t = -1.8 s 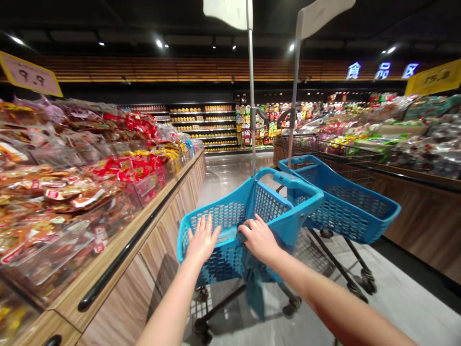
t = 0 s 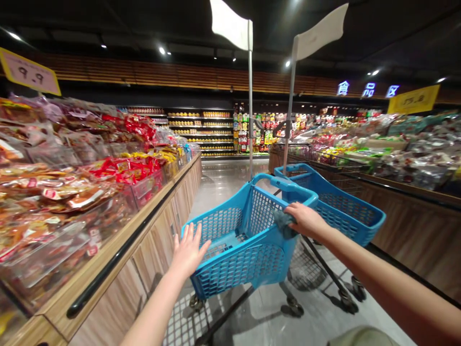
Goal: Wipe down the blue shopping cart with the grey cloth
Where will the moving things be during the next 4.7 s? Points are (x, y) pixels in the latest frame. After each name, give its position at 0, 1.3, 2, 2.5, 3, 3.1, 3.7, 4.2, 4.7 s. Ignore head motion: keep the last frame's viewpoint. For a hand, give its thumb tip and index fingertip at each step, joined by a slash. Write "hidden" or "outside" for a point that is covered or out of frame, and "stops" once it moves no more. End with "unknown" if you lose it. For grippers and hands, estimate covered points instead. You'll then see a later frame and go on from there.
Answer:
blue shopping cart: (246, 240) (252, 236) (252, 236) (255, 233) (253, 235) (255, 236) (255, 235) (255, 234) (254, 238)
grey cloth: (285, 223) (263, 240) (272, 233) (240, 246) (290, 211) (303, 211) (253, 237) (286, 211) (255, 250)
left hand: (211, 239)/(203, 224) (220, 248)/(213, 231) (226, 254)/(221, 235) (223, 238)/(214, 225) (231, 241)/(219, 227) (232, 240)/(219, 226) (226, 235)/(216, 223) (232, 238)/(221, 226) (230, 231)/(227, 214)
right hand: (290, 223)/(286, 216) (262, 255)/(257, 231) (271, 234)/(270, 229) (243, 255)/(243, 246) (297, 213)/(292, 210) (301, 205)/(296, 201) (254, 240)/(256, 238) (284, 208)/(288, 213) (254, 253)/(255, 252)

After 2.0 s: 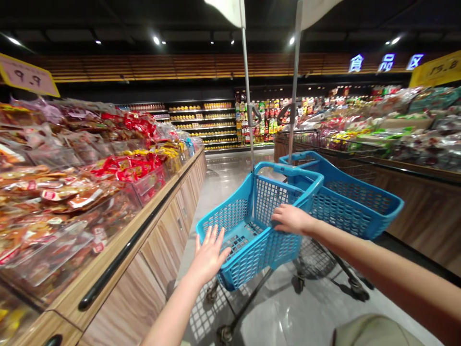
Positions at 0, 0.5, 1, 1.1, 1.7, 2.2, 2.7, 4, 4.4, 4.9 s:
grey cloth: (277, 226) (243, 240) (295, 202) (309, 202) (256, 230) (291, 203) (258, 244) (281, 277) (261, 267) (282, 260)
left hand: (229, 247)/(224, 229) (226, 232)/(217, 219) (234, 234)/(222, 220) (235, 234)/(222, 220) (228, 229)/(218, 217) (234, 232)/(223, 219) (232, 225)/(228, 207) (238, 241)/(235, 227) (238, 233)/(235, 219) (251, 237)/(244, 222)
right hand: (275, 227)/(274, 221) (246, 248)/(246, 240) (303, 204)/(298, 201) (307, 196)/(302, 192) (258, 233)/(259, 231) (289, 200)/(293, 204) (257, 246)/(258, 245) (279, 266)/(275, 268) (261, 266)/(257, 263) (285, 259)/(278, 250)

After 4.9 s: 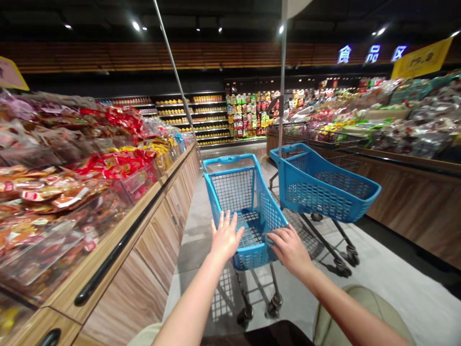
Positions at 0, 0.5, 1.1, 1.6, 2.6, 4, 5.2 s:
blue shopping cart: (243, 213) (245, 211) (248, 211) (242, 222) stops
grey cloth: (271, 246) (250, 251) (288, 235) (304, 223) (255, 220) (264, 227) (303, 241)
left hand: (242, 227)/(235, 214) (240, 225)/(236, 213) (256, 227)/(253, 222) (230, 218)/(225, 207) (233, 211)/(228, 216) (228, 211)/(224, 215) (223, 207)/(219, 211)
right hand: (273, 245)/(267, 237) (255, 253)/(248, 246) (293, 233)/(286, 230) (306, 210)/(303, 211) (256, 218)/(259, 218) (270, 229)/(268, 223) (314, 249)/(298, 232)

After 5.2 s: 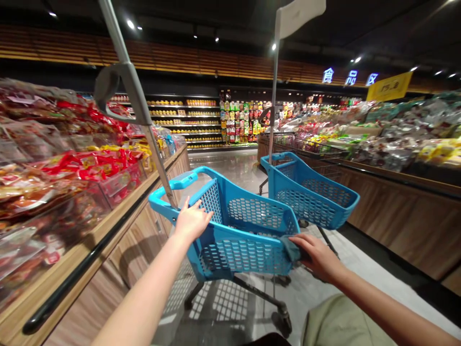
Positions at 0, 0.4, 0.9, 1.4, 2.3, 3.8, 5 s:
blue shopping cart: (230, 229) (229, 228) (211, 236) (206, 240) (232, 240) (227, 231) (227, 230)
grey cloth: (291, 249) (261, 269) (265, 246) (243, 253) (247, 273) (299, 199) (245, 219)
left hand: (212, 213)/(208, 217) (227, 210)/(224, 201) (202, 221)/(195, 207) (202, 250)/(196, 229) (196, 236)/(196, 217) (201, 232)/(194, 218) (195, 232)/(188, 216)
right hand: (302, 257)/(287, 240) (273, 284)/(257, 264) (277, 250)/(263, 238) (250, 255)/(238, 253) (251, 269)/(246, 262) (306, 188)/(298, 182) (251, 219)/(247, 213)

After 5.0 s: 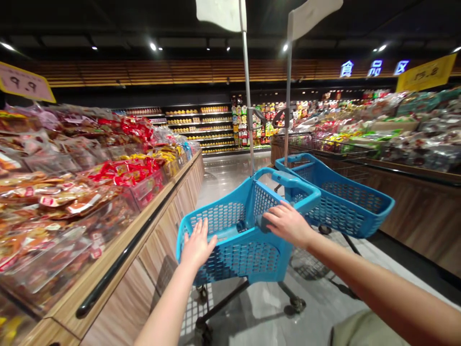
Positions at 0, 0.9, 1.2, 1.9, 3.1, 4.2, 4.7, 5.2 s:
blue shopping cart: (245, 234) (247, 233) (241, 232) (236, 236) (237, 230) (254, 224) (252, 222) (245, 225)
grey cloth: (263, 223) (254, 227) (295, 201) (298, 207) (281, 190) (260, 209) (282, 195) (277, 192)
left hand: (214, 234)/(207, 219) (214, 234)/(208, 218) (212, 234)/(207, 219) (196, 229)/(195, 216) (235, 236)/(232, 214) (226, 207)/(223, 190) (227, 205)/(223, 189) (205, 207)/(203, 189)
right hand: (269, 224)/(265, 217) (262, 233)/(255, 226) (300, 200)/(294, 195) (301, 205)/(295, 201) (283, 190)/(282, 186) (265, 216)/(261, 205) (285, 186)/(285, 185) (276, 200)/(275, 189)

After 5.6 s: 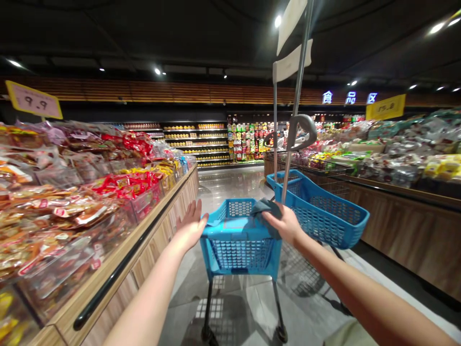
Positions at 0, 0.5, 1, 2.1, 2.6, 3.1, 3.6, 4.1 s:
blue shopping cart: (241, 236) (246, 243) (247, 243) (231, 235) (232, 245) (233, 247) (244, 243) (245, 244)
grey cloth: (266, 211) (215, 237) (279, 229) (274, 194) (229, 233) (274, 238) (249, 236) (287, 239)
left hand: (207, 215)/(201, 201) (213, 215)/(207, 202) (219, 219)/(211, 204) (230, 220)/(219, 199) (219, 247)/(206, 209) (188, 239)/(181, 210) (238, 224)/(231, 209) (239, 223)/(230, 210)
right hand: (265, 211)/(265, 207) (214, 226)/(218, 226) (286, 237)/(274, 222) (281, 192)/(275, 190) (232, 232)/(230, 223) (271, 231)/(271, 226) (251, 241)/(249, 233) (286, 241)/(285, 237)

